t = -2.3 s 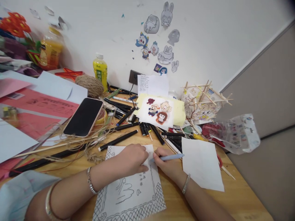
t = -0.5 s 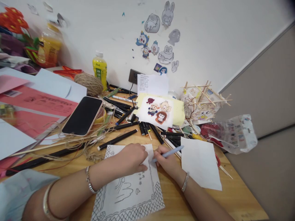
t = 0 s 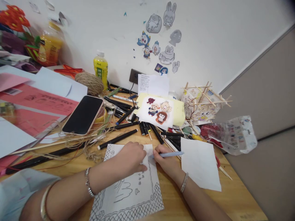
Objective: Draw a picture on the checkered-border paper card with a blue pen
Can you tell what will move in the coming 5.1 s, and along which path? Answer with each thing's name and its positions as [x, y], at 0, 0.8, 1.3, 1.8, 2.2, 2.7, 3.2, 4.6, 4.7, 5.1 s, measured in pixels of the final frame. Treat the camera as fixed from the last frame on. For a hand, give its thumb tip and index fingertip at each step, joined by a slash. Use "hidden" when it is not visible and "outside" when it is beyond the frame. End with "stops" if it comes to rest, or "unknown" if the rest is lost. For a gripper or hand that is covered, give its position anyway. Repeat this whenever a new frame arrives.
light blue pen: [168, 155] [168, 153] [168, 153] [168, 152] [168, 154] [167, 155] [167, 154] [167, 153] [167, 153] [176, 149]
right hand: [153, 150]/[158, 158] [153, 150]/[158, 158] [153, 150]/[158, 159] [154, 150]/[158, 159] [153, 149]/[157, 158] [152, 150]/[157, 158] [152, 150]/[157, 158] [153, 150]/[158, 158] [153, 150]/[158, 158] [164, 142]/[166, 151]

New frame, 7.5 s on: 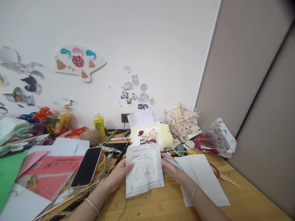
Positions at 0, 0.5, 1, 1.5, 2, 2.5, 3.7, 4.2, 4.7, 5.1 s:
checkered-border paper card: [144, 169] [147, 180] [147, 180] [158, 180] [150, 182] [149, 176] [156, 170] [156, 172] [156, 173] [156, 170]
light blue pen: [172, 163] [175, 164] [173, 161] [179, 161] [181, 163] [172, 182] [173, 176] [164, 180] [166, 177] [168, 168]
left hand: [137, 164]/[138, 160] [119, 150]/[140, 160] [141, 164]/[142, 164] [129, 155]/[141, 167] [145, 177]/[145, 169] [148, 178]/[151, 170] [147, 175]/[151, 174] [149, 184]/[151, 183] [150, 188]/[152, 184] [150, 184]/[151, 187]
right hand: [161, 161]/[159, 157] [164, 165]/[161, 159] [164, 159]/[161, 155] [167, 163]/[163, 157] [171, 151]/[169, 148] [156, 178]/[152, 186] [156, 175]/[162, 183] [150, 182]/[159, 186] [152, 177]/[158, 184] [162, 168]/[163, 172]

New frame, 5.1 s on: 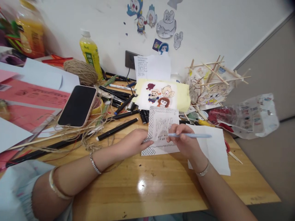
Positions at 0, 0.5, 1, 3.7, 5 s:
light blue pen: [189, 136] [188, 134] [171, 139] stops
right hand: [181, 134]/[178, 138] [178, 129]/[174, 139] [155, 138]/[164, 145] [156, 139]/[166, 145] [158, 139]/[166, 146]

